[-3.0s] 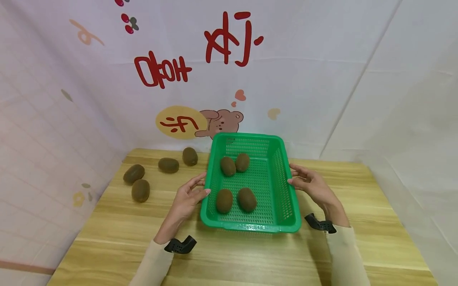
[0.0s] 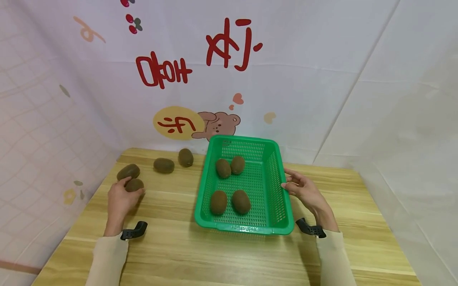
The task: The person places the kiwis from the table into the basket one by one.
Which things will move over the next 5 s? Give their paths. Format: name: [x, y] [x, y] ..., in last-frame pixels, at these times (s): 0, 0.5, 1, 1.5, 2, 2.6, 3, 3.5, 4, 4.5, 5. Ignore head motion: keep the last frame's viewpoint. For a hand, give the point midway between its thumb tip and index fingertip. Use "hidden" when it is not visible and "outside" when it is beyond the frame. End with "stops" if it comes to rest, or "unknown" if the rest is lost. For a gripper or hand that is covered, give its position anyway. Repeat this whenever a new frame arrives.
brown kiwi: [134, 188] [134, 186] [143, 181] [157, 177] [168, 174] [183, 169] [197, 166] [212, 162] [224, 163] [259, 169] [259, 169]
left hand: [135, 184] [135, 182] [142, 177] [156, 173] [168, 171] [183, 165] [195, 161] [210, 157] [223, 157] [215, 156] [201, 154]

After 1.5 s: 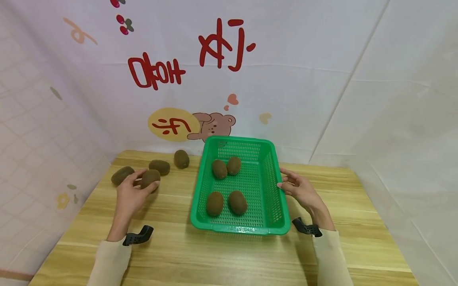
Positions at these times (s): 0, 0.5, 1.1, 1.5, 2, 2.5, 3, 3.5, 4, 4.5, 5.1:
brown kiwi: [150, 180] [162, 176] [176, 171] [189, 167] [204, 163] [215, 164] [251, 169] stops
left hand: [150, 176] [163, 173] [178, 166] [190, 162] [205, 158] [218, 158] [210, 157] [196, 155] [178, 154] [159, 154] [140, 157]

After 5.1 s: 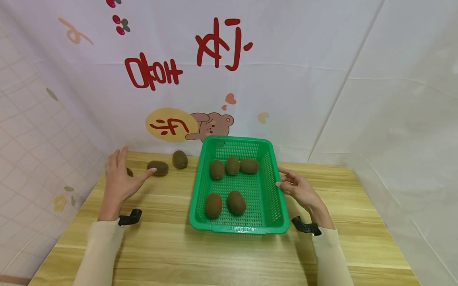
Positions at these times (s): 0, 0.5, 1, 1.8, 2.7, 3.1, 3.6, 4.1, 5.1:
brown kiwi: [127, 173] [127, 173] [127, 173] [122, 175] [137, 167] [145, 165] [156, 160] [167, 156] [192, 161]
left hand: [138, 158] [126, 164] [123, 169] [124, 171] [138, 163] [147, 159] [158, 156] [170, 152] [198, 158]

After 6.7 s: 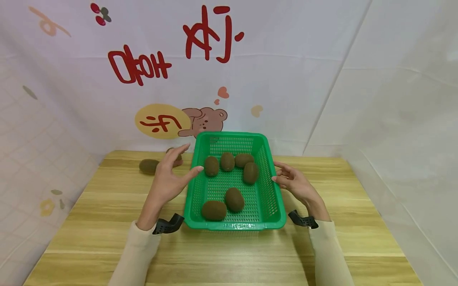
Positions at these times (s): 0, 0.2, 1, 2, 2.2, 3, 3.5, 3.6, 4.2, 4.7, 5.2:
brown kiwi: [149, 167] [149, 167] [149, 167] [149, 167] [149, 167] [151, 165] [153, 163] [154, 163] [160, 158] [167, 156] [176, 155]
left hand: [195, 157] [188, 155] [163, 152] [151, 158] [152, 159] [155, 162] [157, 159] [158, 159] [165, 155] [172, 153] [181, 153]

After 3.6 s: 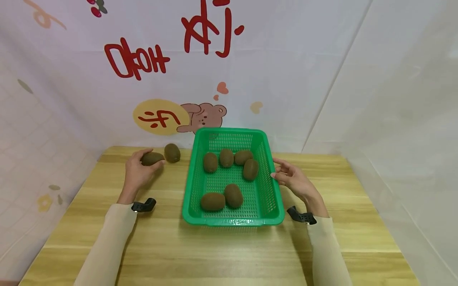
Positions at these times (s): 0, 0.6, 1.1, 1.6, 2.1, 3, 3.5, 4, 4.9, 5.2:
brown kiwi: [152, 159] [157, 154] [165, 152] [174, 152] [187, 153] [207, 164] [232, 170] stops
left hand: [157, 155] [163, 151] [170, 150] [180, 149] [194, 150] [215, 164] [203, 154] [190, 146] [175, 147] [175, 148]

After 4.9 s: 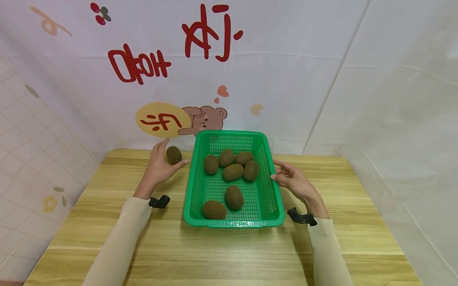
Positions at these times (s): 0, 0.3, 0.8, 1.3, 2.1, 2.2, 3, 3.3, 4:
brown kiwi: [174, 156] [174, 156] [174, 155] [174, 154] [178, 155] [179, 155] [179, 154] [180, 153] [198, 163]
left hand: [177, 150] [177, 150] [175, 151] [174, 151] [178, 152] [178, 152] [180, 150] [181, 149] [196, 158]

